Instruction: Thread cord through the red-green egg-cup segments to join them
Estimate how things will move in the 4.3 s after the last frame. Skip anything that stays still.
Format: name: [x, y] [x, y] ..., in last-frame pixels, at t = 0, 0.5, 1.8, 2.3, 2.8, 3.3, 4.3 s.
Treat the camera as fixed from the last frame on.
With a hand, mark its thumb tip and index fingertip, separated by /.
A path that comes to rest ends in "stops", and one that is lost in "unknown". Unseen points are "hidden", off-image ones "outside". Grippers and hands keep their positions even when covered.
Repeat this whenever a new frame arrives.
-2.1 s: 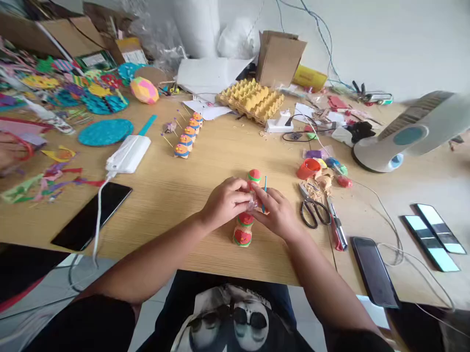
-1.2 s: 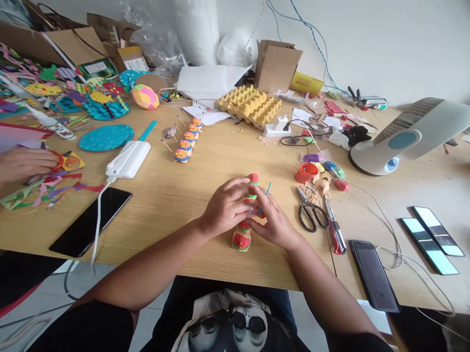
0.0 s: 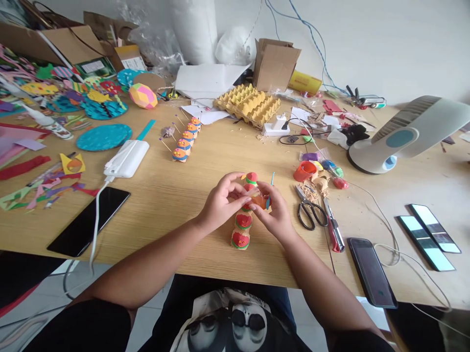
thin blue stick tool: [272, 183] [268, 185] [274, 187] [273, 185] [267, 184] [264, 187] [262, 188]
small plastic bag of orange clay: [258, 201] [259, 209] hidden hidden hidden hidden [291, 204]
left hand: [251, 198]/[244, 176] [253, 204]/[248, 177] [228, 176]/[258, 200] [231, 182]/[258, 201] [242, 187]/[249, 192] [250, 200]/[256, 192] [250, 202]/[255, 200]
right hand: [250, 205]/[254, 185] [257, 199]/[256, 201] [256, 201]/[253, 193] [260, 197]/[254, 194] [262, 194]/[257, 200] [257, 199]/[254, 206] [252, 205]/[250, 207]

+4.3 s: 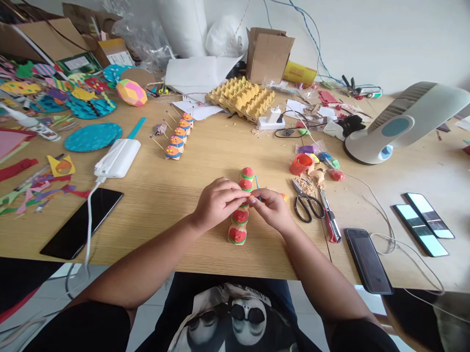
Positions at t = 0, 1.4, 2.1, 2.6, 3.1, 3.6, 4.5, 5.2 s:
thin blue stick tool: [257, 183] [261, 181] [256, 183] [257, 184] [257, 183] [257, 182] [270, 174] [268, 179]
right hand: [247, 200]/[246, 202] [250, 194]/[249, 199] [248, 199]/[245, 202] [249, 198]/[246, 204] [248, 200]/[245, 201] [251, 194]/[253, 197] [267, 183]/[264, 176] [273, 177]/[270, 197]

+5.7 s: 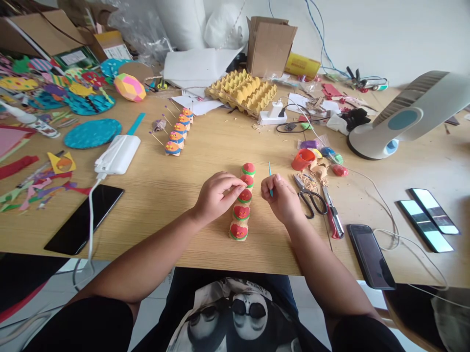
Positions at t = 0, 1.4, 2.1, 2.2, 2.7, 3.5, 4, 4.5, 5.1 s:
thin blue stick tool: [270, 175] [269, 172] [266, 171] [265, 171] [256, 182] [257, 181] [265, 175] [265, 175] [259, 178]
left hand: [243, 186]/[245, 188] [246, 188]/[241, 192] [245, 187]/[247, 188] [246, 188]/[247, 189] [250, 195]/[244, 195] [246, 193]/[250, 189] [241, 187]/[247, 181] [242, 187]/[247, 183] [246, 191]/[250, 186]
right hand: [276, 173]/[271, 189] [267, 178]/[258, 179] [259, 184]/[251, 182] [260, 184]/[251, 181] [245, 198]/[244, 196] [249, 194]/[249, 194] [258, 184]/[253, 185] [261, 180]/[254, 187] [259, 182]/[251, 196]

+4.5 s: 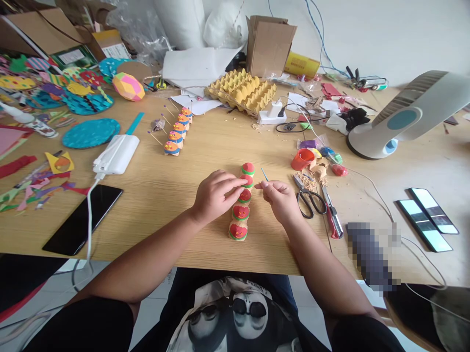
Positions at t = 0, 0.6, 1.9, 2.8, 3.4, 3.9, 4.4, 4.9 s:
thin blue stick tool: [264, 175] [259, 178] stops
left hand: [241, 187]/[246, 183] [245, 191]/[249, 186] [248, 191]/[250, 191] [247, 193]/[250, 191] [248, 195]/[251, 193] [245, 192]/[249, 190] stops
right hand: [261, 180]/[254, 187] [259, 182]/[250, 196] [250, 192]/[250, 195] stops

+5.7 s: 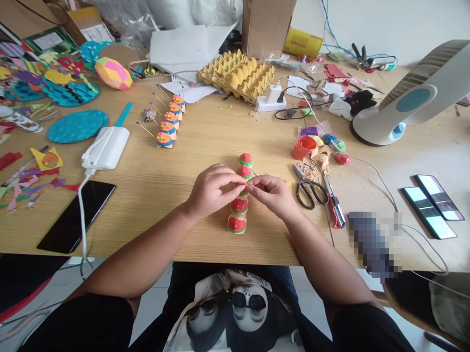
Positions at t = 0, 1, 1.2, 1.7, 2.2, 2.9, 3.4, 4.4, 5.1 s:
thin blue stick tool: [254, 172] [255, 172] [255, 172] [258, 167] [264, 159] hidden hidden [257, 163] [256, 162]
left hand: [244, 184]/[245, 184] [244, 187]/[246, 186] [244, 186]/[245, 186] [242, 181]/[242, 183] [243, 174]/[243, 174] [242, 173]/[242, 173] [241, 173]/[242, 173] [236, 173]/[241, 170] [239, 174]/[245, 172]
right hand: [245, 186]/[244, 188] [246, 186]/[248, 190] [246, 187]/[246, 190] [251, 180]/[249, 183] [254, 169]/[250, 170] [250, 169]/[243, 168] [250, 170]/[244, 169] [250, 173]/[247, 176] [250, 173]/[246, 176]

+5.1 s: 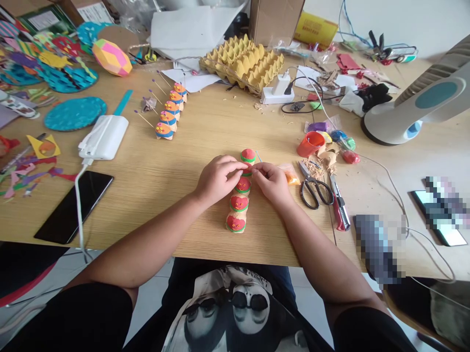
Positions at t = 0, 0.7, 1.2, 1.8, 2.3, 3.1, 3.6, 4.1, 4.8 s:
thin blue stick tool: [259, 157] [261, 158] [261, 157] [262, 157] [262, 157] [254, 166] [270, 156] [266, 159] [260, 163]
left hand: [241, 170]/[248, 167] [239, 168]/[248, 165] [237, 167]/[246, 164] [237, 168]/[246, 164] [240, 170]/[248, 168] [245, 175]/[246, 174] [226, 161]/[229, 169] [242, 168]/[242, 168] [246, 177]/[244, 178]
right hand: [252, 169]/[248, 172] [253, 170]/[250, 172] [250, 168]/[248, 169] [251, 167]/[250, 169] [254, 167]/[250, 171] [252, 175]/[244, 179] [270, 160]/[258, 168] unknown

